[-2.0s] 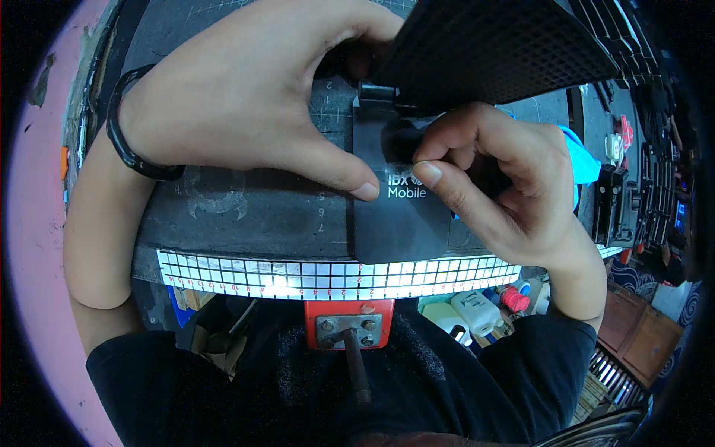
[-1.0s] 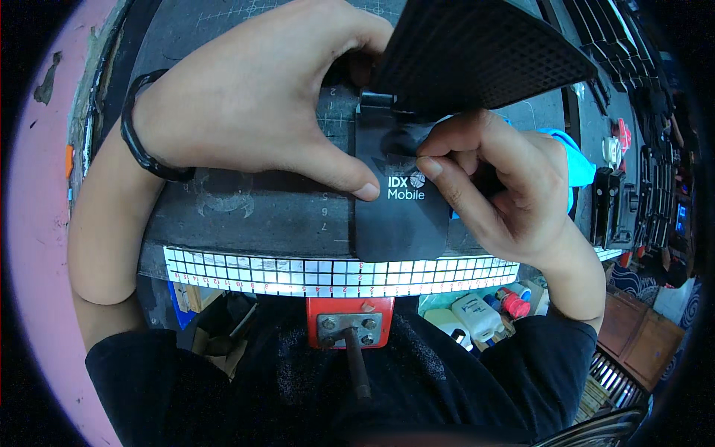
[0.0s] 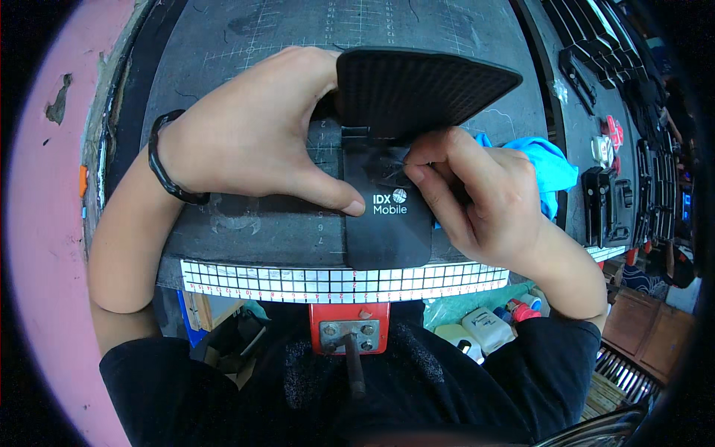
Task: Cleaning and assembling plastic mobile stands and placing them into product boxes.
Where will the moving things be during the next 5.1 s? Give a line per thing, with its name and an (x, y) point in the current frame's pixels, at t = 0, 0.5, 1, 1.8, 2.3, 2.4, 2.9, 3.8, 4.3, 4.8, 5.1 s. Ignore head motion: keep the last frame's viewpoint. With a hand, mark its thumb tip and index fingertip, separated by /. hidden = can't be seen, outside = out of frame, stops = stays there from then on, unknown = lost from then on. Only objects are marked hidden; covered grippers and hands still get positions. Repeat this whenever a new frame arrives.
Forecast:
black folding phone stand: (398, 151) (387, 162) (396, 159) (404, 154) (404, 149) (400, 152) (405, 148) (404, 142) stops
blue cleaning cloth: (543, 170) (543, 170) (543, 170) (443, 197) (444, 166) (418, 194) (414, 194) (474, 154) (482, 153) (479, 154) (480, 147)
left hand: (339, 216)/(384, 104) (353, 201)/(351, 109) (355, 204)/(370, 104) (356, 173)/(376, 111) (341, 183)/(384, 99) (342, 184)/(378, 96) (358, 183)/(383, 104) (356, 173)/(379, 107) (363, 175)/(385, 104) (359, 176)/(384, 108) (356, 176)/(380, 108)
right hand: (417, 172)/(424, 164) (554, 187)/(563, 189) (565, 86)/(566, 91) (460, 224)/(447, 194) (423, 222)/(403, 194) (433, 216)/(418, 189) (429, 219)/(413, 193) (409, 223)/(393, 201) (407, 218)/(392, 196) (409, 223)/(394, 201) (412, 219)/(397, 197)

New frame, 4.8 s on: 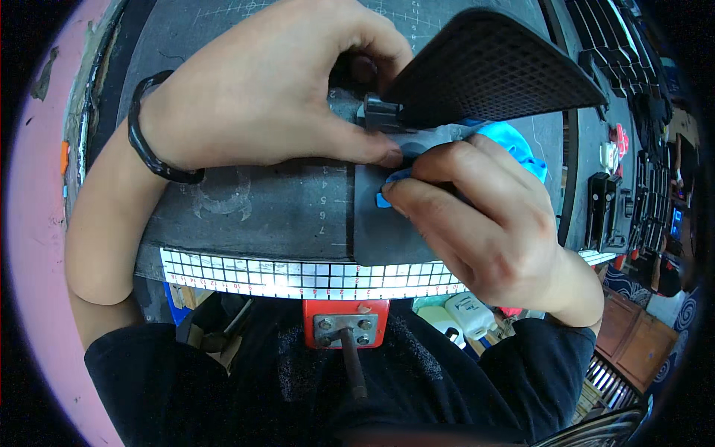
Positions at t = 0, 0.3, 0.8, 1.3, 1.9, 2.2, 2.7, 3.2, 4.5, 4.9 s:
black folding phone stand: (422, 123) (426, 120) (422, 127) (423, 130) (421, 118) (419, 122) (411, 137) (423, 100) (402, 153) (414, 157)
blue cleaning cloth: (505, 145) (505, 138) (510, 144) (512, 144) (508, 133) (510, 132) (503, 196) (513, 174) stops
left hand: (367, 156)/(401, 82) (363, 155)/(396, 81) (369, 162)/(395, 76) (364, 166)/(387, 88) (351, 145)/(387, 74) (374, 151)/(392, 92) (374, 134)/(386, 89) (375, 66)/(377, 36) (354, 190)/(419, 70) (376, 186)/(434, 85)
right hand: (419, 212)/(407, 188) (422, 208)/(411, 183) (439, 212)/(432, 193) (436, 217)/(426, 196) (420, 211)/(406, 184) (432, 205)/(429, 189) (502, 172)/(495, 161) (468, 73)/outside (556, 45)/outside (607, 28)/(617, 30)

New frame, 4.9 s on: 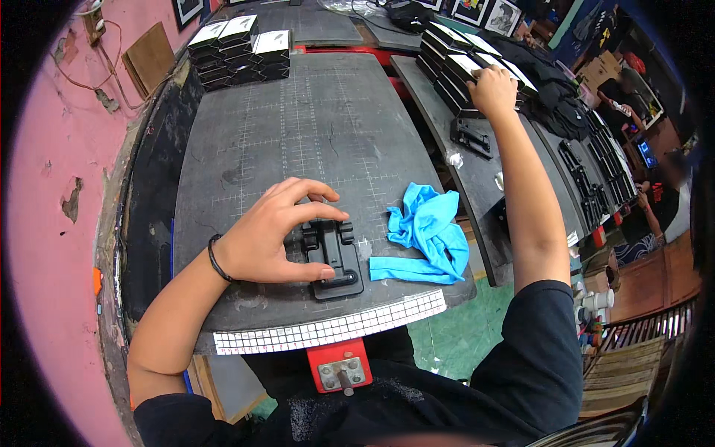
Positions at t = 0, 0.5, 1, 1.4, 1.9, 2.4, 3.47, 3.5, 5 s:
white and black product box: (469, 70) (393, 45) (310, 181) (326, 192) (340, 198) (338, 192) (323, 180) (324, 180) (287, 175)
left hand: (326, 279)/(338, 219) (318, 222)/(304, 145) (306, 208)/(302, 138) (306, 215)/(319, 154) (299, 221)/(324, 169) (307, 224)/(310, 160) (308, 213)/(293, 143) (309, 213)/(295, 144) (275, 183)/(289, 119)
right hand: (467, 81)/(477, 75) (425, 75)/(412, 52) (375, 187)/(366, 126) (372, 204)/(366, 146) (381, 215)/(370, 158) (402, 171)/(395, 153) (371, 221)/(383, 215) (372, 221)/(382, 215) (342, 274)/(336, 206)

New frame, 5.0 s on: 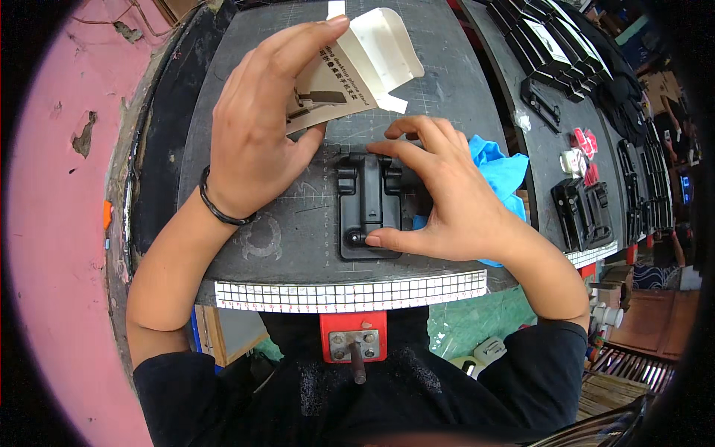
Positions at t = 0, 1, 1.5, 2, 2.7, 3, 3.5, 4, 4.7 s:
black folding phone stand: (370, 206) (453, 130) (401, 122) (414, 145) hidden hidden hidden hidden hidden
white and black product box: (330, 80) (386, 138) (378, 133) (388, 155) (383, 143) (373, 135) (321, 69) outside outside
left hand: (310, 106)/(339, 20) (352, 163)/(408, 85) (375, 181)/(369, 58) (368, 188)/(411, 90) (369, 177)/(397, 73) (373, 173)/(381, 62) (313, 66)/(283, 48) (343, 103)/(325, 52) unknown
right hand: (379, 230)/(385, 145) (434, 169)/(483, 98) (436, 182)/(473, 71) (429, 171)/(448, 93) (428, 160)/(418, 103) (397, 187)/(396, 96) (347, 116)/(362, 44) outside outside

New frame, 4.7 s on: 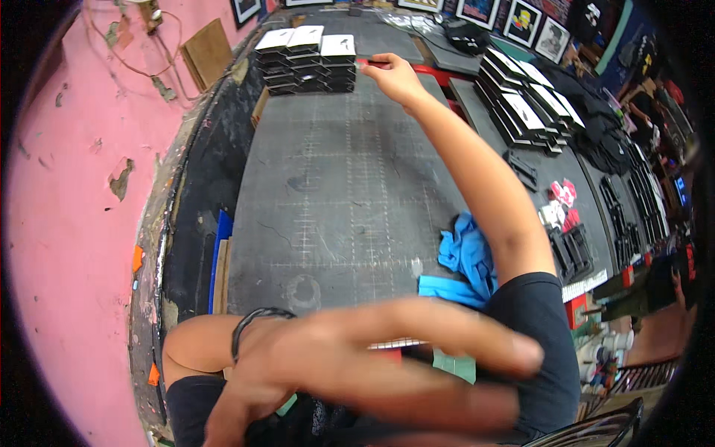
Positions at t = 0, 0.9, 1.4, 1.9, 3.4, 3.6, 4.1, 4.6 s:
black folding phone stand: (522, 170) (522, 170) (522, 170) (522, 170) (417, 225) (421, 227) (410, 234) (427, 234)
left hand: outside/(453, 411) outside/(328, 422) (200, 405)/(230, 338) (242, 354)/(247, 257) (423, 246)/(414, 177) (421, 231)/(413, 176) (383, 200)/(408, 202) (401, 274)/(427, 246)
right hand: (358, 71)/(373, 62) (669, 339)/(675, 326) (656, 343)/(666, 332) (539, 159)/(539, 148) (425, 241)/(425, 194) (429, 233)/(431, 184) (425, 264)/(434, 193) (444, 217)/(434, 208)

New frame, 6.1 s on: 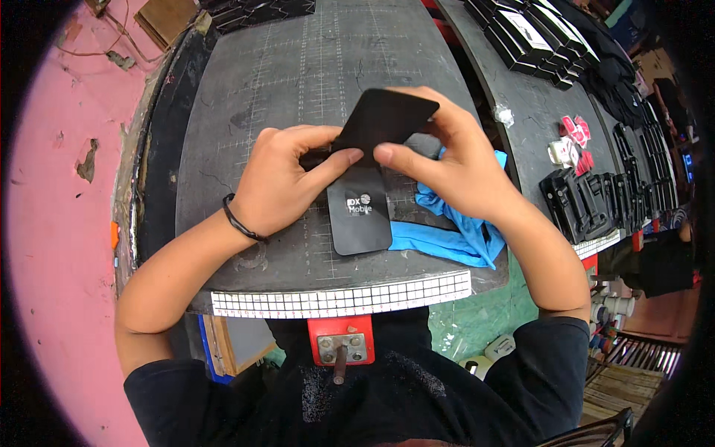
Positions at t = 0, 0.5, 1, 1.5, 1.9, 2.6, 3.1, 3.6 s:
blue cleaning cloth: (458, 226) (444, 209) (382, 237) (381, 251) (376, 253) (383, 249) stops
black folding phone stand: (366, 165) (352, 183) (356, 194) stops
left hand: (347, 153)/(345, 148) (334, 176)/(334, 151) (337, 201)/(336, 163) (338, 215)/(339, 156) (339, 211)/(340, 154) (337, 209)/(340, 152) (338, 212)/(343, 154) (338, 214)/(343, 145)
right hand: (380, 151)/(380, 117) (446, 197)/(437, 181) (381, 238)/(367, 218) (382, 247)/(360, 229) (385, 249)/(366, 226) (396, 243)/(368, 220) (397, 251)/(365, 220) (402, 255)/(369, 222)

